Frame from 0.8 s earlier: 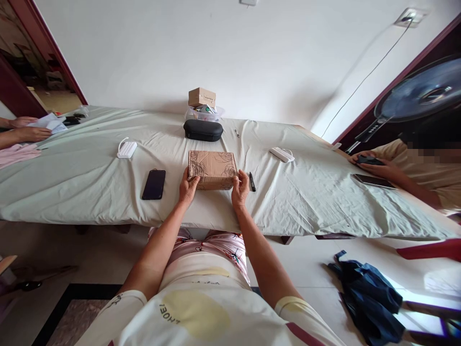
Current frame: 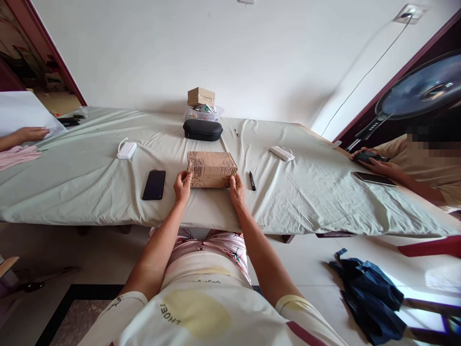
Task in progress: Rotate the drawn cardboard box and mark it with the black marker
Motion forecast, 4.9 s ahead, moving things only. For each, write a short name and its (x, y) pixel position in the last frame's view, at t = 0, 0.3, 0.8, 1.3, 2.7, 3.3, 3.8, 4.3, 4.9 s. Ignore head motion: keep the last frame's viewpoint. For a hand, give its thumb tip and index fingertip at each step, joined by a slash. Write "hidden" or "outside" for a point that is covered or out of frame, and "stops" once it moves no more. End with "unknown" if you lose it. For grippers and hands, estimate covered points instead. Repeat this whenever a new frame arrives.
left hand: (189, 172)/(188, 172) (195, 174)/(190, 169) (194, 174)/(185, 165) (199, 178)/(194, 167) (209, 182)/(203, 169) (209, 184)/(187, 164) (212, 188)/(196, 166) unknown
right hand: (232, 176)/(230, 172) (235, 176)/(238, 169) (234, 178)/(239, 167) (231, 179)/(233, 170) (228, 180)/(229, 172) (213, 190)/(208, 185) (219, 185)/(218, 174) (233, 180)/(240, 171) (236, 178)/(240, 169)

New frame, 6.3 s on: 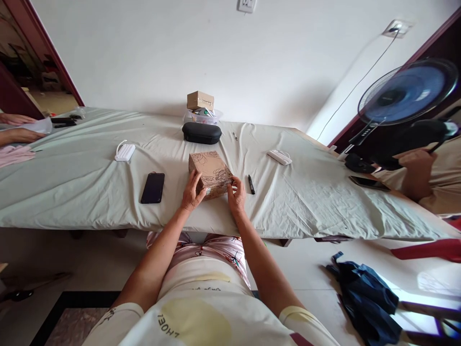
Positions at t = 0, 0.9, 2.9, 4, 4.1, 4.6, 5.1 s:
left hand: (207, 188)/(200, 172) (204, 186)/(202, 176) (196, 189)/(197, 180) (210, 188)/(187, 169) (209, 189)/(189, 169) (203, 192)/(192, 169) (191, 179)/(188, 175)
right hand: (230, 184)/(231, 177) (232, 186)/(234, 180) (245, 167)/(239, 156) (209, 188)/(207, 176) (205, 190)/(204, 177) (230, 177)/(234, 166) (229, 178)/(233, 170)

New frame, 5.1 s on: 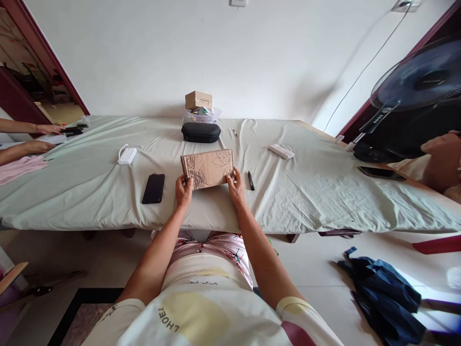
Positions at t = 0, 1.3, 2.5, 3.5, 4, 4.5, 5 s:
brown cardboard box with black drawings: (208, 169) (205, 168) (206, 168) (208, 166) (211, 167) (219, 171) (213, 173)
left hand: (189, 178)/(187, 175) (201, 183)/(197, 171) (197, 181)/(192, 171) (204, 186)/(186, 169) (209, 188)/(189, 170) (206, 193)/(193, 170) (197, 184)/(190, 171)
right hand: (227, 175)/(232, 167) (211, 185)/(209, 176) (221, 180)/(221, 171) (208, 191)/(210, 194) (214, 185)/(214, 174) (235, 175)/(242, 166) (235, 175)/(236, 175)

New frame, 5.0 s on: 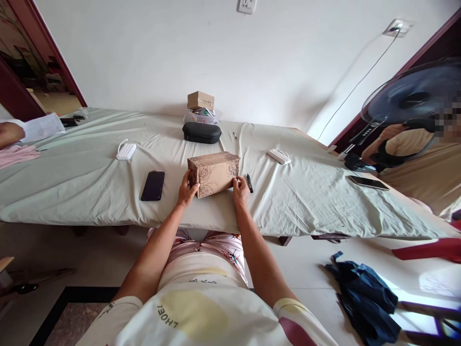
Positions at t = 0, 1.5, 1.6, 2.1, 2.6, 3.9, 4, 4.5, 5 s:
left hand: (198, 184)/(191, 170) (205, 189)/(211, 176) (205, 189)/(211, 175) (201, 187)/(203, 173) (195, 186)/(193, 170) (198, 182)/(196, 168) (201, 184)/(202, 168) (205, 176)/(208, 166) (192, 176)/(187, 169)
right hand: (235, 176)/(236, 177) (213, 186)/(212, 175) (210, 187)/(208, 176) (232, 183)/(228, 173) (227, 185)/(232, 170) (232, 180)/(232, 170) (230, 180)/(230, 170) (215, 177)/(210, 165) (226, 182)/(233, 167)

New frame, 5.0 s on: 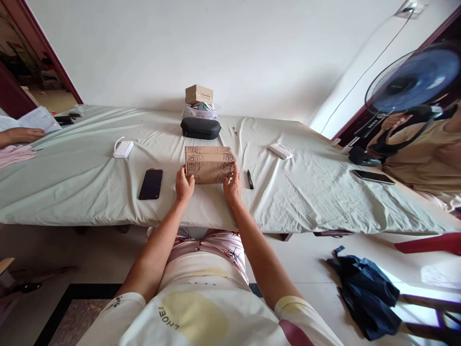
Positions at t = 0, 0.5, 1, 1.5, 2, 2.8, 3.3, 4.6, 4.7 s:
brown cardboard box with black drawings: (210, 164) (210, 163) (209, 163) (210, 162) (211, 167) (200, 164) (207, 166) (213, 161) (213, 162)
left hand: (191, 174)/(186, 166) (189, 178)/(188, 173) (188, 173)/(184, 168) (196, 176)/(191, 166) (202, 181)/(206, 170) (209, 184)/(203, 169) (204, 184)/(205, 174) (200, 181)/(197, 178) (201, 184)/(199, 182)
right hand: (226, 179)/(233, 163) (225, 181)/(232, 167) (230, 175)/(235, 167) (228, 177)/(228, 170) (218, 180)/(215, 170) (214, 185)/(208, 176) (226, 177)/(224, 170) (232, 174)/(233, 170) (229, 174)/(230, 171)

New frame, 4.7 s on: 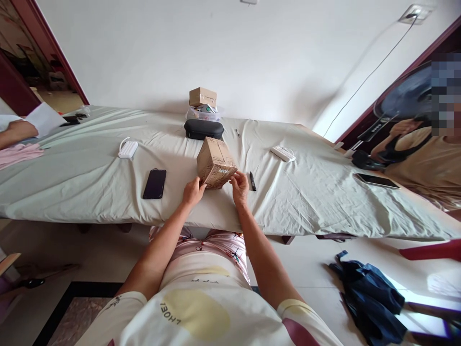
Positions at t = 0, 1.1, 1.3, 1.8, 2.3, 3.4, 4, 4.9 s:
brown cardboard box with black drawings: (216, 163) (215, 164) (213, 166) (209, 165) (205, 168) (212, 169) stops
left hand: (204, 184)/(201, 182) (202, 179)/(191, 166) (201, 179)/(198, 171) (194, 176)/(192, 171) (197, 177)/(182, 165) (201, 180)/(202, 174) (195, 179)/(198, 171) (208, 181)/(184, 167)
right hand: (231, 175)/(233, 172) (238, 178)/(235, 178) (234, 177)/(235, 174) (219, 186)/(222, 179) (213, 191)/(215, 190) (225, 181)/(225, 169) (228, 185)/(232, 175) (217, 181)/(236, 169)

